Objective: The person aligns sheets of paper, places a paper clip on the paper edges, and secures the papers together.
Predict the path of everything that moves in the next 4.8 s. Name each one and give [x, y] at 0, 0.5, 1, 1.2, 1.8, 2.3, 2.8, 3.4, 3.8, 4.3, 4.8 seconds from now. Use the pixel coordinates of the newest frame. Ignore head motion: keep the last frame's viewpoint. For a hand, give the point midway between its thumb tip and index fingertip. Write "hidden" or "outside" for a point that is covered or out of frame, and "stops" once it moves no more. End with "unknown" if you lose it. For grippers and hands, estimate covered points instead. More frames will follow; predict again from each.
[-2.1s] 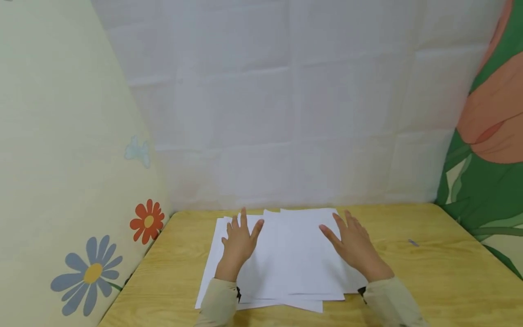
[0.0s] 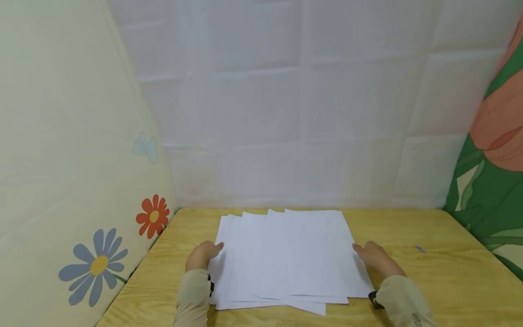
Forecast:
left hand: [217, 250] [220, 248] [221, 249] [222, 249] [228, 248] [233, 247] [237, 247] [240, 245] [240, 247] stops

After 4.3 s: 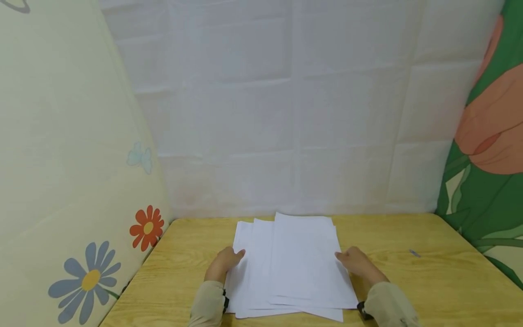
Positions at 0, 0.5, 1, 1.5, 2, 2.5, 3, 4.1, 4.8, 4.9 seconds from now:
left hand: [239, 256] [241, 256] [243, 257] [247, 258] [249, 258] [252, 259] [253, 260] [260, 263] [264, 265] [265, 265]
right hand: [346, 261] [345, 262] [343, 263] [342, 263] [341, 263] [340, 264] [338, 265] [335, 267] [331, 270] [330, 270]

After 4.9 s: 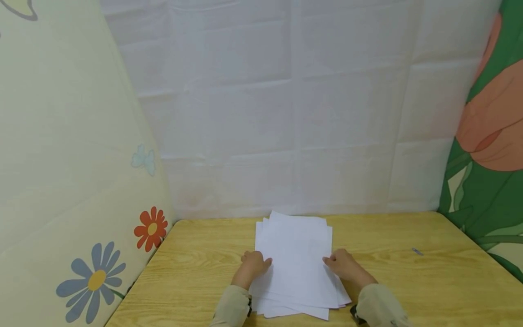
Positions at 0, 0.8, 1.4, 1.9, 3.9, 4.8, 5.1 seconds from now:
stack of white paper sheets: [297, 264] [296, 264] [296, 264] [297, 264] [297, 263] [297, 252] [300, 244]
left hand: [267, 265] [266, 261] [263, 259] [264, 259] [266, 254] [264, 247] [265, 242]
right hand: [332, 268] [332, 267] [333, 265] [333, 266] [334, 265] [336, 263] [334, 245]

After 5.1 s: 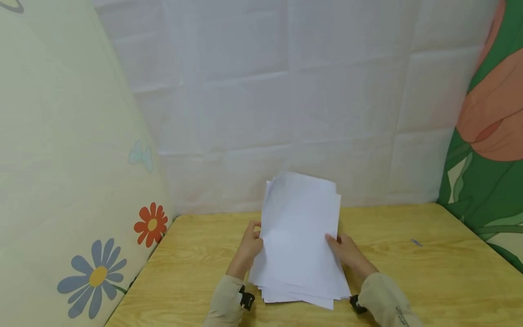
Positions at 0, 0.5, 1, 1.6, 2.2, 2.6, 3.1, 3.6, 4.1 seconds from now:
stack of white paper sheets: [299, 238] [302, 218] [299, 200] [301, 209] [303, 212] [303, 215] [303, 218] stops
left hand: [264, 236] [266, 223] [267, 213] [271, 219] [274, 222] [274, 226] [275, 227] [268, 204] [267, 196]
right hand: [333, 238] [339, 220] [337, 213] [336, 217] [337, 215] [337, 216] [337, 218] [342, 191] [338, 187]

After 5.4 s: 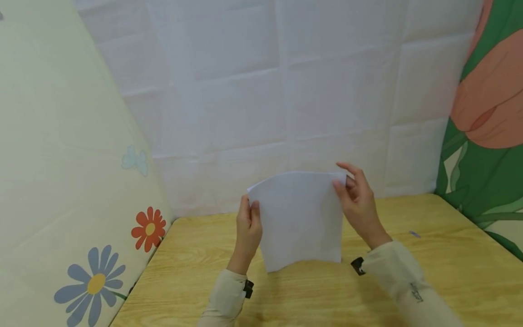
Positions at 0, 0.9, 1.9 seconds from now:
stack of white paper sheets: [299, 220] [299, 230] [313, 265]
left hand: [260, 201] [257, 198] [274, 235]
right hand: [337, 177] [329, 202] [340, 238]

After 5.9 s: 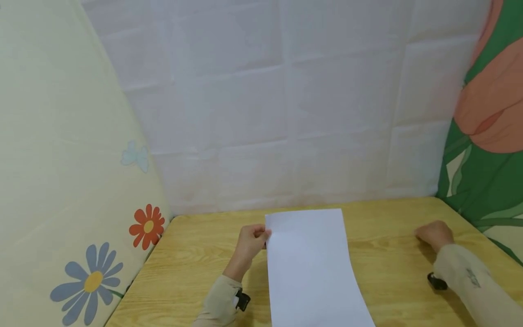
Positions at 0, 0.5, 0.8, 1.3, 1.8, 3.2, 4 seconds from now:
small blue paper clip: hidden hidden [405, 216] [392, 210] [380, 206] [321, 205] [301, 212]

